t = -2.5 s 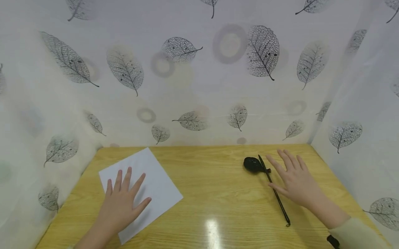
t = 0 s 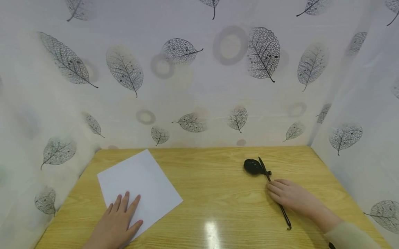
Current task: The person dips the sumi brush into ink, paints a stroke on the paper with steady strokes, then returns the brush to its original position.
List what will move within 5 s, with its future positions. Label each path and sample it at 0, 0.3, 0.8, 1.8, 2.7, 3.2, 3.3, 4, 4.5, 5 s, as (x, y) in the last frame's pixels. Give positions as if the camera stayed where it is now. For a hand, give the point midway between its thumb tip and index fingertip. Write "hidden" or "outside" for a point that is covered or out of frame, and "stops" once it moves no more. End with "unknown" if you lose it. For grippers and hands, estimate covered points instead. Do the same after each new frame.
white sheet of paper: (138, 194) (144, 193) (147, 193) (150, 195) (164, 193) (170, 193) (172, 192) (179, 190) (186, 190) (192, 189)
dark sumi brush: (274, 191) (274, 191) (274, 192) (273, 184) (271, 180) (271, 175) (271, 174) (276, 170) (280, 165) (285, 163)
left hand: (141, 210) (144, 212) (146, 213) (147, 217) (159, 213) (164, 211) (165, 210) (172, 207) (179, 205) (186, 205)
right hand: (271, 191) (273, 193) (274, 193) (273, 186) (271, 176) (273, 170) (273, 168) (273, 166) (274, 163) (280, 160)

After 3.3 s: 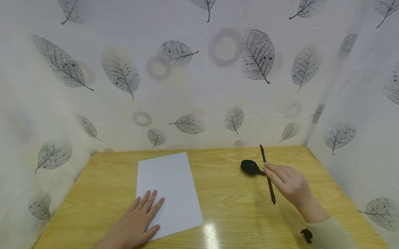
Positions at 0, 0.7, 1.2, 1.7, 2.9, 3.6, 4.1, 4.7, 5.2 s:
white sheet of paper: (169, 194) (176, 192) (184, 191) (190, 191) (197, 190) stops
dark sumi brush: (267, 174) (273, 169) (276, 165) (281, 162) (279, 159) (281, 159) (285, 159) (290, 159) (292, 161)
left hand: (163, 213) (170, 209) (176, 207) (183, 206) (190, 206) (189, 207) (186, 211) stops
right hand: (269, 168) (269, 166) (270, 163) (276, 160) (272, 160) (275, 160) (279, 158) (284, 159) (286, 159)

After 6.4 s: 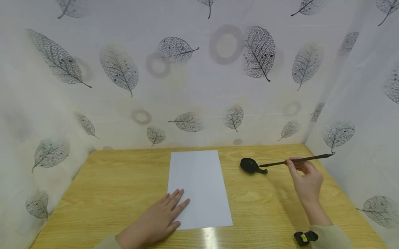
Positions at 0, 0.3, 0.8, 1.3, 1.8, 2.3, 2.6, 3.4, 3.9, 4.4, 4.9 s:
dark sumi brush: (294, 160) (290, 160) (295, 160) (292, 161) (296, 161) (299, 162) (298, 160) (292, 156) (284, 154) (274, 153) (263, 156)
right hand: (289, 160) (284, 159) (290, 160) (286, 160) (290, 160) (292, 161) (293, 159) (287, 155) (279, 153) (268, 154) (258, 156)

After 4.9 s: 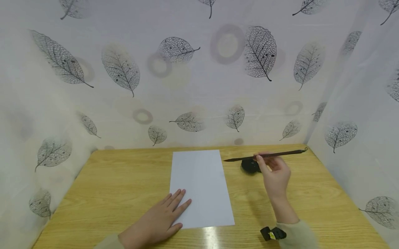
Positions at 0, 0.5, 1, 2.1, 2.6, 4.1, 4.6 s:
dark sumi brush: (264, 156) (255, 157) (246, 160) (226, 165) (220, 165) (212, 165) (211, 165)
right hand: (259, 156) (251, 157) (242, 160) (222, 165) (216, 166) (208, 165) (207, 167)

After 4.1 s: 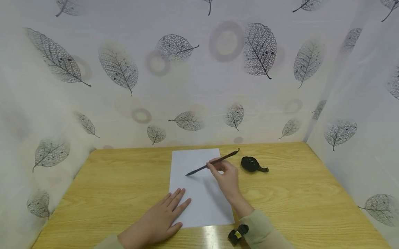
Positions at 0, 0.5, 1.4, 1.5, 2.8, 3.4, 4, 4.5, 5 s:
dark sumi brush: (211, 164) (210, 165) (212, 164) (212, 164) (217, 163) (221, 163) (226, 163) (231, 163) (235, 163)
right hand: (208, 164) (207, 166) (208, 165) (208, 165) (213, 164) (216, 163) (222, 163) (226, 163) (230, 163)

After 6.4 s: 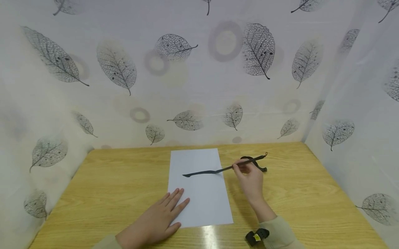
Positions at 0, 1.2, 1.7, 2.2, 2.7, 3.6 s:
dark sumi brush: (239, 165) (239, 165) (239, 163) (241, 162) (245, 161) (253, 162)
right hand: (234, 165) (234, 166) (234, 164) (235, 162) (238, 161) (247, 160)

